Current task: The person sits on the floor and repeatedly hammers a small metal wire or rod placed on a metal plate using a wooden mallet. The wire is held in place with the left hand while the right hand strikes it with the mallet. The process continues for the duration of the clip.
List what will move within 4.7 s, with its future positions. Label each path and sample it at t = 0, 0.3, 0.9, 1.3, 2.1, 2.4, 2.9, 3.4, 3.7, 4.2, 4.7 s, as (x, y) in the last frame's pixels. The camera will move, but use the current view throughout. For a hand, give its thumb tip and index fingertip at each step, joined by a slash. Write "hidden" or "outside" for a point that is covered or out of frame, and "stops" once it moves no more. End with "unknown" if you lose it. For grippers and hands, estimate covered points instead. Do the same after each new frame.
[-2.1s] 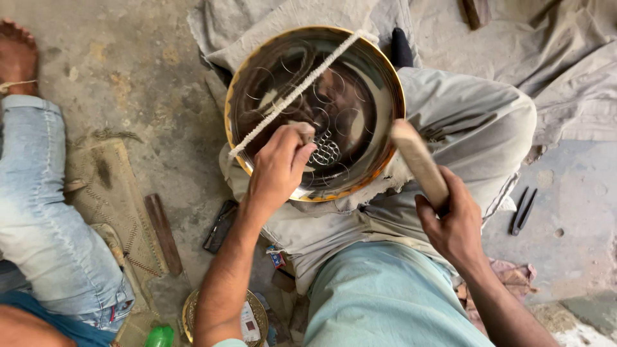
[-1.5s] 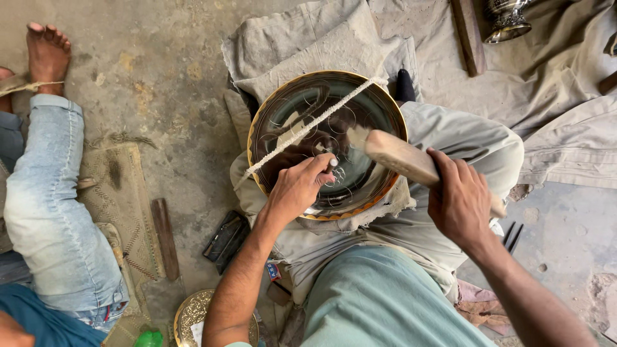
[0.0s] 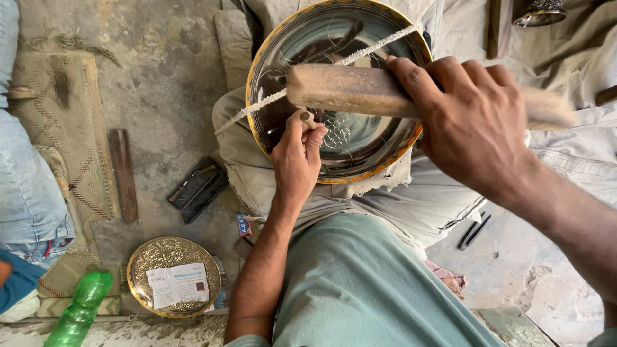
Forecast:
flat wooden mallet stick: (429, 96) (412, 83) (438, 103) (434, 171) (427, 129) (436, 111) (444, 101) (446, 90) (419, 103) (436, 138) (461, 194)
small metal engraving chisel: (311, 124) (313, 120) (331, 121) (356, 140) (337, 127) (314, 133) (307, 137) (309, 141) (326, 127) (352, 129) (277, 143)
left hand: (325, 129)/(311, 114) (325, 126)/(312, 112) (339, 128)/(332, 108) (342, 143)/(363, 131) (338, 137)/(340, 117) (323, 134)/(313, 124) (319, 137)/(307, 132) (321, 135)/(309, 131) (336, 135)/(326, 123) (343, 137)/(356, 122) (297, 147)/(291, 138)
right hand: (415, 97)/(399, 57) (426, 103)/(415, 42) (432, 134)/(444, 84) (426, 178)/(456, 143) (423, 142)/(435, 93) (416, 111)/(389, 85) (399, 105)/(367, 75) (397, 95)/(377, 75) (428, 114)/(423, 66) (435, 162)/(446, 123) (432, 192)/(451, 184)

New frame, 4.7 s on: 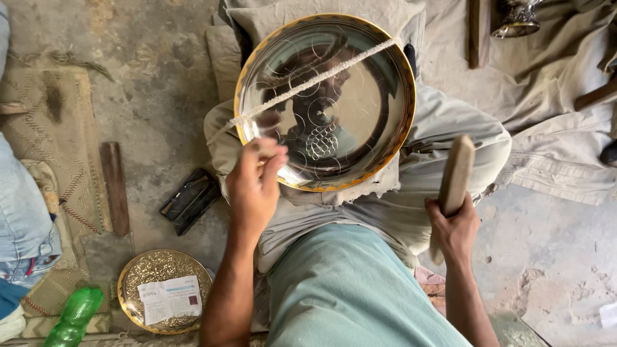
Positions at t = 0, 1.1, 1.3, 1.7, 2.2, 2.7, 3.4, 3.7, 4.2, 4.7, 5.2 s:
flat wooden mallet stick: (451, 198) (446, 209) (446, 206) (447, 170) (418, 115) (463, 142) (422, 205) (424, 211) (436, 206) (429, 189) (440, 189)
small metal engraving chisel: (268, 151) (288, 177) (310, 150) (310, 147) (316, 149) (345, 131) (370, 153) (373, 141) (372, 150) (356, 129) (329, 116)
left hand: (288, 155)/(282, 146) (302, 181)/(293, 169) (320, 156)/(310, 152) (329, 143)/(319, 142) (330, 142)/(321, 139) (352, 143)/(345, 131) (355, 153)/(365, 145) (364, 152)/(378, 136) (354, 155)/(376, 142) (357, 143)/(360, 125) (340, 127)/(334, 114)
right hand: (422, 197)/(441, 188) (426, 203)/(440, 198) (425, 202)/(441, 197) (421, 175)/(449, 150) (381, 121)/(369, 96) (446, 140)/(438, 113) (414, 217)/(440, 187) (404, 226)/(429, 204) (411, 218)/(441, 194) (418, 209)/(439, 177) (422, 206)/(447, 176)

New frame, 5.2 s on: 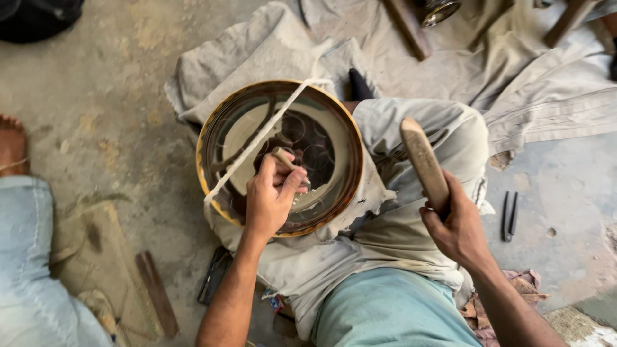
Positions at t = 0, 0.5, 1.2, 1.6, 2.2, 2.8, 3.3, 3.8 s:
flat wooden mallet stick: (434, 185) (428, 172) (416, 136) (414, 161) (413, 217) (416, 209) (411, 176) (413, 150)
small metal engraving chisel: (290, 165) (299, 167) (300, 171) (322, 164) (347, 186) (347, 181) (332, 165) (293, 163)
left hand: (302, 170)/(295, 161) (315, 172)/(301, 166) (316, 172)/(306, 169) (333, 179)/(327, 152) (332, 186)/(346, 178) (333, 185)/(341, 174) (327, 178)/(332, 157) (312, 167)/(299, 163)
right hand: (425, 209)/(435, 170) (413, 193)/(425, 146) (384, 140)/(361, 113) (414, 172)/(406, 131) (405, 228)/(432, 192) (403, 216)/(433, 178) (410, 194)/(417, 157) (415, 165)/(415, 120)

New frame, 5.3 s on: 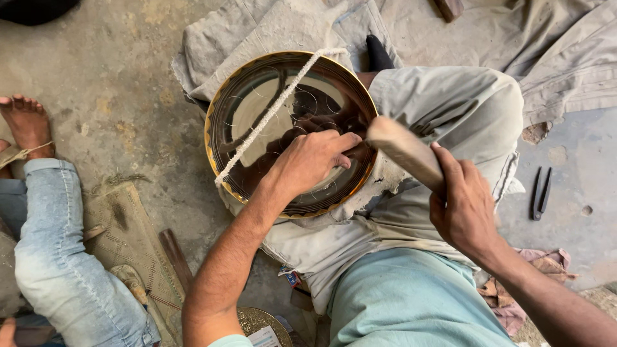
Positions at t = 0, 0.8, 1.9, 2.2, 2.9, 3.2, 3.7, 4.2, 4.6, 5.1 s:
flat wooden mallet stick: (434, 173) (435, 168) (400, 90) (368, 91) (434, 100) (442, 134) (463, 151) (426, 138) (406, 93) (420, 99)
small metal engraving chisel: (357, 147) (360, 143) (296, 147) (293, 149) (323, 129) (345, 137) (346, 130) (344, 129) (323, 129) (309, 141)
left hand: (347, 162)/(353, 137) (346, 158)/(353, 139) (312, 144)/(299, 145) (310, 144)/(301, 149) (337, 141)/(325, 120) (346, 149)/(345, 128) (346, 148)/(346, 122) (335, 143)/(340, 125) (335, 144)/(321, 120) (326, 145)/(311, 143)
right hand: (438, 188)/(441, 142) (422, 180)/(436, 148) (407, 99)/(365, 53) (371, 88)/(339, 54) (442, 102)/(413, 74) (452, 150)/(439, 102) (461, 179)/(470, 128) (441, 156)/(445, 106) (423, 108)/(410, 68) (407, 99)/(383, 68)

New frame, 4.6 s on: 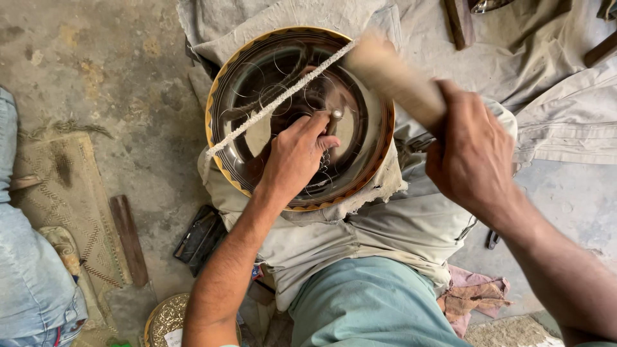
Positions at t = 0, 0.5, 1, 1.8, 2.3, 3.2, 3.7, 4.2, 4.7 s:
flat wooden mallet stick: (429, 106) (446, 115) (397, 88) (421, 81) (452, 119) (429, 102) (437, 90) (394, 98) (361, 99)
small metal engraving chisel: (334, 122) (316, 131) (292, 137) (311, 126) (327, 116) (335, 115) (304, 126) (289, 138) (296, 141)
left hand: (343, 141)/(334, 113) (334, 140)/(316, 134) (309, 134)/(301, 136) (331, 135)/(316, 132) (346, 139)/(330, 123) (338, 135)/(334, 111) (324, 132)/(307, 128) (308, 138)/(299, 139) (309, 134)/(298, 133)
right hand: (441, 125)/(442, 82) (432, 113)/(418, 76) (406, 92)/(385, 47) (433, 86)/(415, 33) (459, 122)/(446, 82) (438, 117)/(431, 75) (416, 92)/(386, 65) (388, 99)/(358, 53) (364, 92)/(329, 62)

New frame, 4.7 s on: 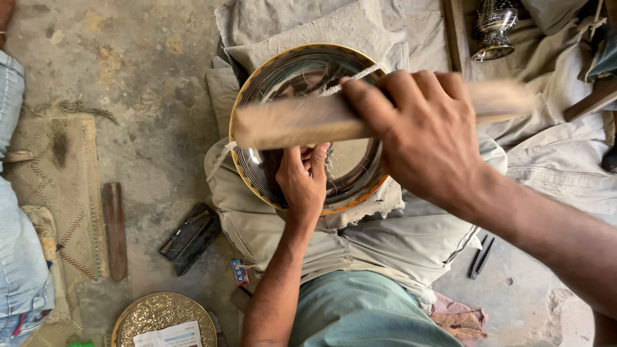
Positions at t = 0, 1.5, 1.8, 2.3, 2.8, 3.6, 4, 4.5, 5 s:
flat wooden mallet stick: (384, 113) (362, 99) (417, 131) (448, 119) (426, 108) (467, 205) (465, 218) (469, 222) (482, 177)
small metal engraving chisel: (308, 147) (303, 144) (302, 127) (338, 130) (284, 166) (199, 225) (233, 234) (262, 214) (296, 171)
left hand: (323, 142)/(311, 140) (319, 143)/(308, 147) (323, 135)/(311, 120) (342, 149)/(337, 126) (314, 143)/(301, 139) (226, 210)/(211, 210) (247, 234)/(231, 228) (280, 209)/(268, 202) (313, 164)/(300, 166)
right hand: (386, 107)/(360, 76) (398, 109)/(371, 82) (429, 134)/(422, 98) (432, 123)/(437, 83) (377, 113)/(365, 99) (442, 203)/(460, 194) (439, 216)/(446, 209) (439, 222)/(448, 212) (447, 192)/(468, 174)

